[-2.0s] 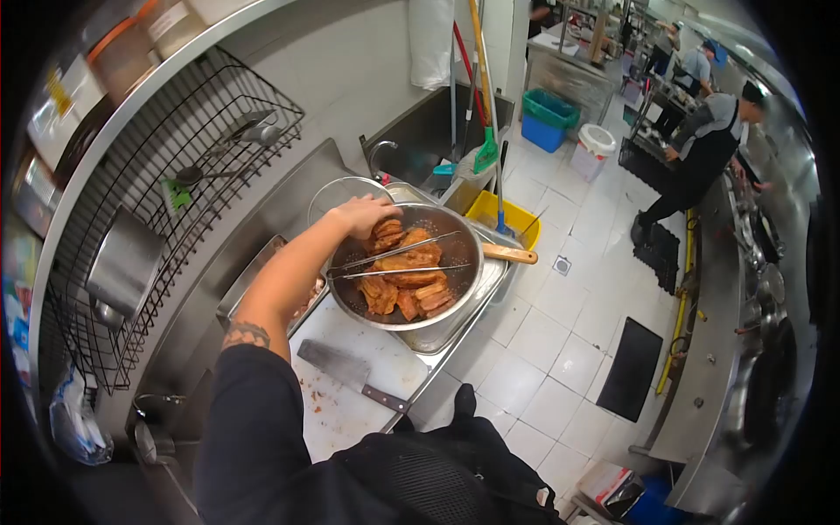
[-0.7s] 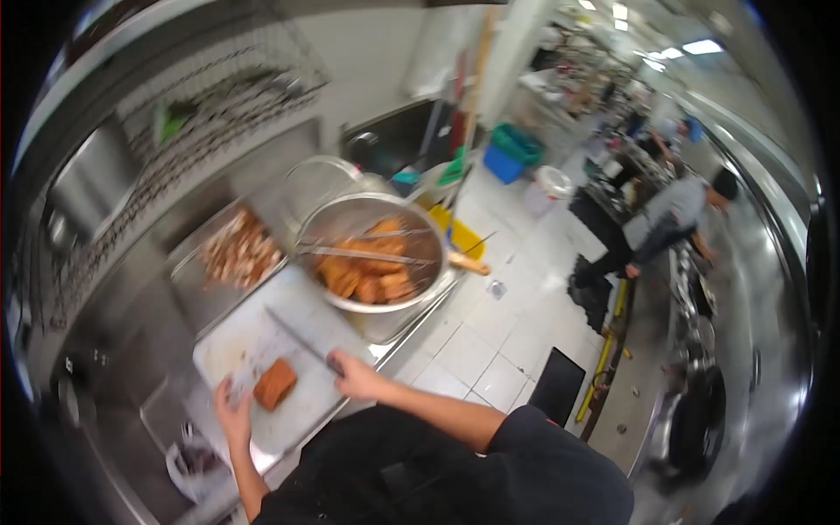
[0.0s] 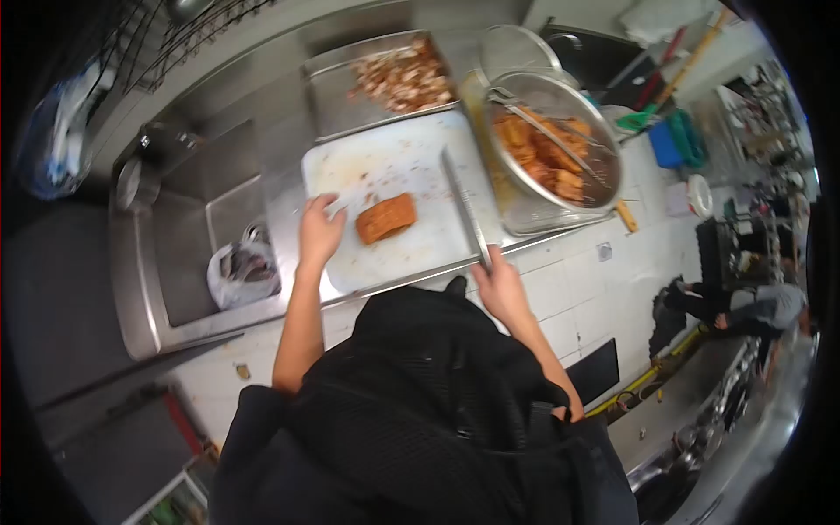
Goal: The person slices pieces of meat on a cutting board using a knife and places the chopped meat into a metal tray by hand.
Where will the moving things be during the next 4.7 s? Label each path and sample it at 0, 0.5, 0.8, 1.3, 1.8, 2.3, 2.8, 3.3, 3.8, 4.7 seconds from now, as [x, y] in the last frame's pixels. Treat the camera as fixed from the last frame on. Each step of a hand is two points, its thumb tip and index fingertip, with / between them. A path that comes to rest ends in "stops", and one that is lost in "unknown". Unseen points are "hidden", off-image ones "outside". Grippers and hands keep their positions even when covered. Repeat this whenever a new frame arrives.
large kitchen knife with dark handle: [469, 217] [467, 222] [466, 226] [466, 213] [443, 215] [433, 249] [421, 237] [403, 214] stops
chunk of fried pork belly: [386, 218] [389, 215] [403, 233] [388, 229] [395, 226] [400, 227] [397, 225] [395, 223] [396, 222] [390, 229]
left hand: [341, 209]/[333, 195] [384, 224]/[372, 203] [400, 256]/[385, 232] [386, 241]/[368, 204] [391, 240]/[385, 208] [391, 236]/[389, 210] [398, 234]/[389, 215] [397, 232]/[384, 212] [396, 232]/[385, 213] [392, 212]/[381, 178]
right hand: [474, 263]/[484, 250] [470, 270]/[475, 256] [469, 270]/[479, 261] [471, 260]/[481, 244] [458, 260]/[471, 249] [459, 296]/[468, 284] [448, 281]/[456, 268] [422, 253]/[430, 240] [422, 254]/[431, 240] [424, 259]/[431, 246]

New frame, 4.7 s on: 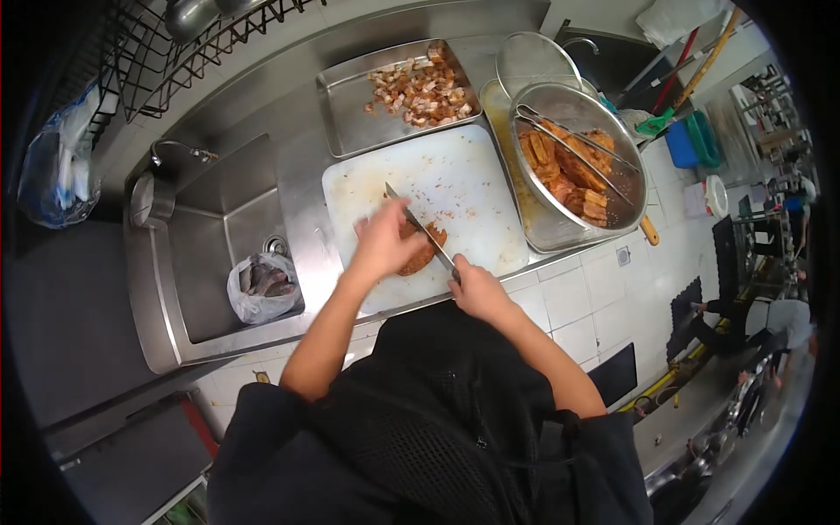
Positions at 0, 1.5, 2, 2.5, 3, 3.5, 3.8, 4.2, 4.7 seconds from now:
large kitchen knife with dark handle: [428, 236] [416, 238] [443, 263] [436, 256] [453, 271] [437, 253] [420, 243] [422, 249] [422, 252]
chunk of fried pork belly: [417, 252] [399, 261] [405, 255] [403, 256] [404, 258] [403, 259] stops
left hand: [419, 235]/[407, 200] [407, 276]/[384, 236] [408, 268]/[395, 238] [409, 267]/[398, 239] [408, 265]/[397, 239] [410, 269]/[398, 242] [410, 266]/[394, 234] [425, 175]/[426, 150] [372, 186]/[363, 162]
right hand: [451, 280]/[458, 267] [441, 287]/[452, 275] [468, 309]/[476, 296] [460, 299]/[468, 286] [478, 316]/[482, 298] [456, 290]/[458, 271] [443, 282]/[450, 268] [444, 284]/[449, 270] [448, 285]/[451, 275]

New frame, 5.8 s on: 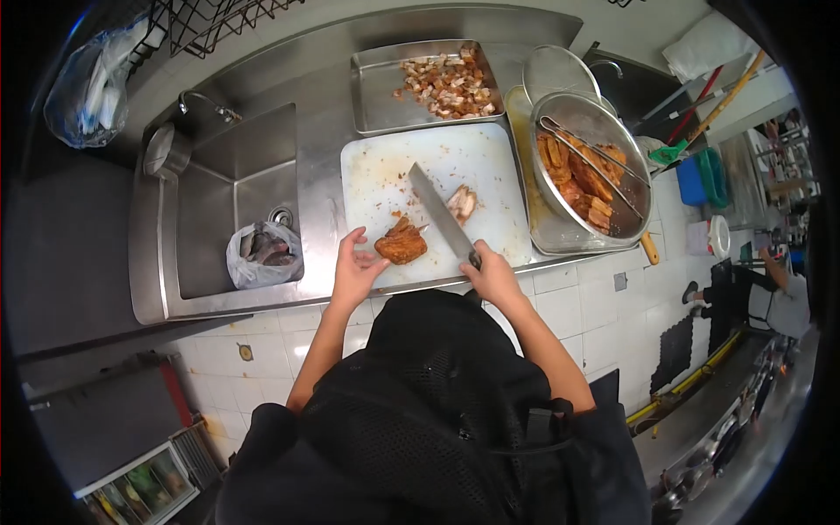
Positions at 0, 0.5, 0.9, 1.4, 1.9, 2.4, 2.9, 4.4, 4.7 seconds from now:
large kitchen knife with dark handle: [448, 223] [451, 225] [445, 226] [428, 218] [442, 249] [441, 216] [428, 215] [431, 253] [431, 257]
chunk of fried pork belly: [400, 243] [400, 243] [400, 243] [414, 232] [418, 233] [411, 232] [414, 232] [396, 218] [397, 223]
left hand: [385, 260]/[363, 225] [365, 247]/[345, 218] [386, 249]/[373, 216] [412, 246]/[411, 215] [414, 241]/[413, 215] [388, 221]/[376, 196] [409, 242]/[411, 214] [395, 220]/[391, 196] [436, 145]/[434, 123]
right hand: [460, 264]/[474, 252] [465, 269]/[475, 258] [459, 271]/[471, 263] [439, 268]/[451, 260] [454, 300]/[464, 289] [446, 269]/[457, 263] [432, 265]/[444, 260] [447, 294]/[459, 284] [449, 297]/[460, 286]

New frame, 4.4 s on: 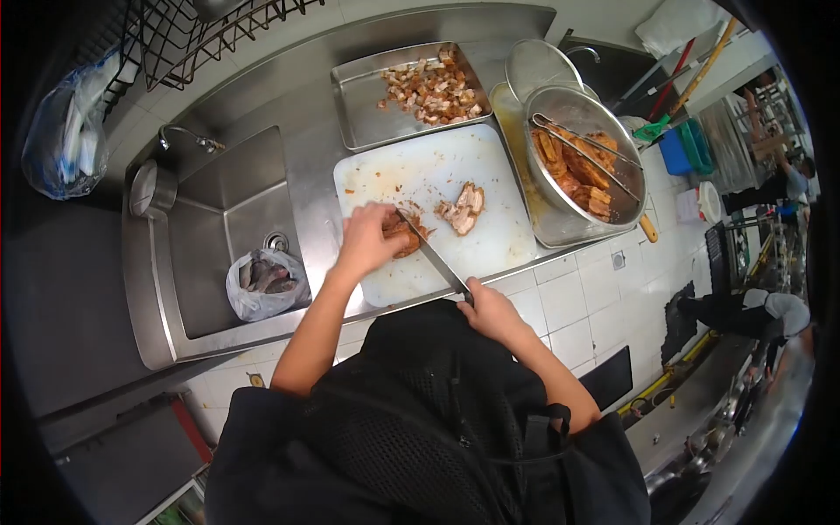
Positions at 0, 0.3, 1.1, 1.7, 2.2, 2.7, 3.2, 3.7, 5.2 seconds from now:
large kitchen knife with dark handle: [440, 262] [440, 267] [449, 248] [416, 232] [409, 237] [437, 243] [443, 241] [472, 248] [459, 258]
chunk of fried pork belly: [403, 234] [406, 239] [395, 236] [377, 222] [372, 223] [391, 240] [395, 243] [415, 245] [415, 247]
left hand: [400, 234]/[392, 211] [435, 155]/[430, 133] [404, 246]/[384, 201] [368, 224]/[355, 213] [372, 225]/[361, 212] [394, 254]/[383, 234] [389, 245]/[370, 235] [401, 229]/[384, 209] [409, 246]/[397, 236]
right hand: [461, 301]/[471, 289] [463, 304]/[473, 291] [470, 295]/[480, 286] [431, 276]/[440, 265] [426, 281]/[436, 271] [455, 283]/[466, 273] [459, 287]/[471, 276] [495, 303]/[505, 287] [494, 296]/[502, 284]

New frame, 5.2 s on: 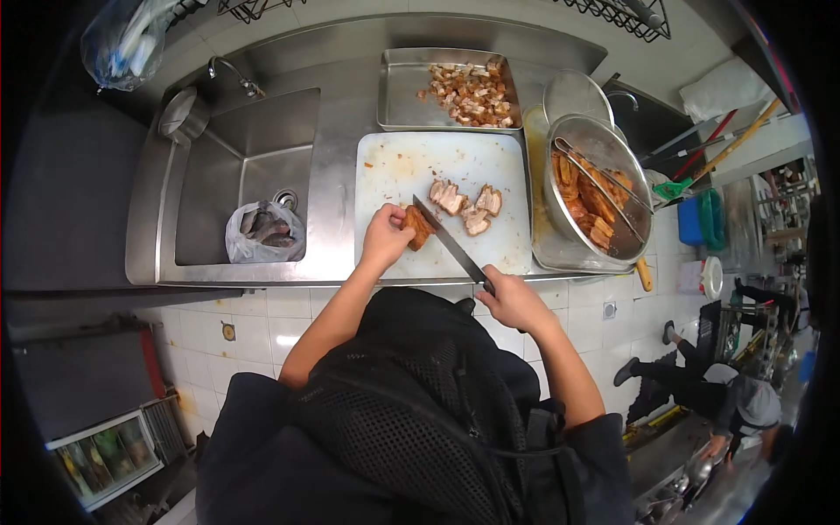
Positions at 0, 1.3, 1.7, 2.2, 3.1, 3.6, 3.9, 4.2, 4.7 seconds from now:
large kitchen knife with dark handle: [455, 248] [494, 265] [457, 240] [422, 232] [414, 223] [428, 243] [424, 230] [432, 257] [428, 260]
chunk of fried pork belly: [416, 227] [400, 223] [405, 230] [409, 228] [405, 229] [398, 231] stops
left hand: [411, 228]/[402, 215] [425, 237]/[400, 204] [401, 236]/[390, 203] [405, 235]/[403, 216] [404, 234]/[403, 215] [391, 240]/[386, 212] [399, 235]/[395, 211] [399, 231]/[395, 217] [396, 235]/[394, 219]
right hand: [479, 294]/[490, 284] [489, 316]/[500, 311] [464, 293]/[477, 286] [441, 283]/[453, 276] [424, 264]/[436, 255] [441, 287]/[455, 278] [440, 280]/[455, 271] [450, 305]/[463, 291] [440, 304]/[447, 288]

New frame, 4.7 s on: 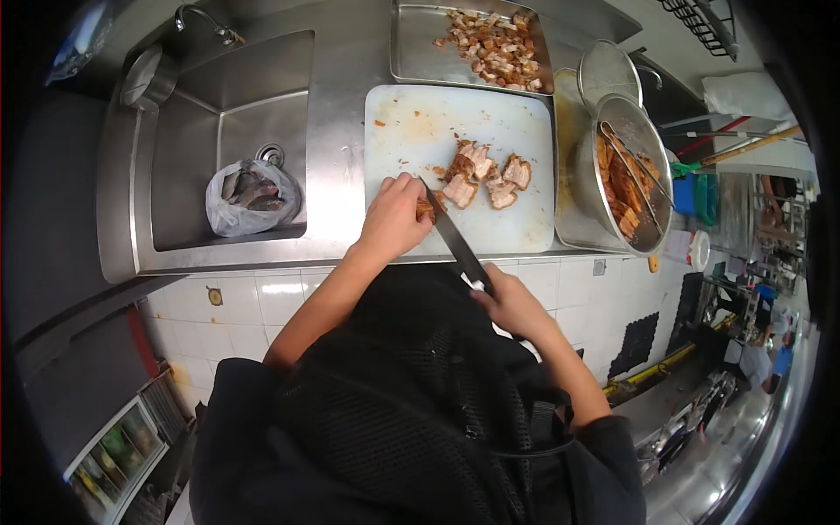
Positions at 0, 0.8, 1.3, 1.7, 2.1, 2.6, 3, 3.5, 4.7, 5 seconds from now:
large kitchen knife with dark handle: [457, 241] [437, 219] [430, 214] [425, 214] [432, 216] [473, 204] [475, 209] [450, 218] [442, 231] [423, 183]
chunk of fried pork belly: [424, 209] [417, 210] [416, 211] [414, 209] [413, 212] [427, 205] [434, 195] [428, 210] [423, 210] [420, 213]
left hand: [421, 213]/[419, 195] [412, 212]/[409, 189] [409, 213]/[411, 197] [410, 214]/[410, 191] [416, 236]/[400, 182] [436, 206]/[426, 154] [430, 203]/[431, 165] [421, 222]/[422, 193] [412, 217]/[413, 199] [407, 216]/[414, 199]
right hand: [472, 291]/[478, 273] [456, 277]/[469, 260] [445, 269]/[458, 257] [439, 273]/[450, 258] [446, 267]/[460, 255] [477, 258]/[491, 243] [481, 259]/[493, 244] [467, 272]/[476, 253] [458, 292]/[468, 273] [432, 230]/[444, 214]

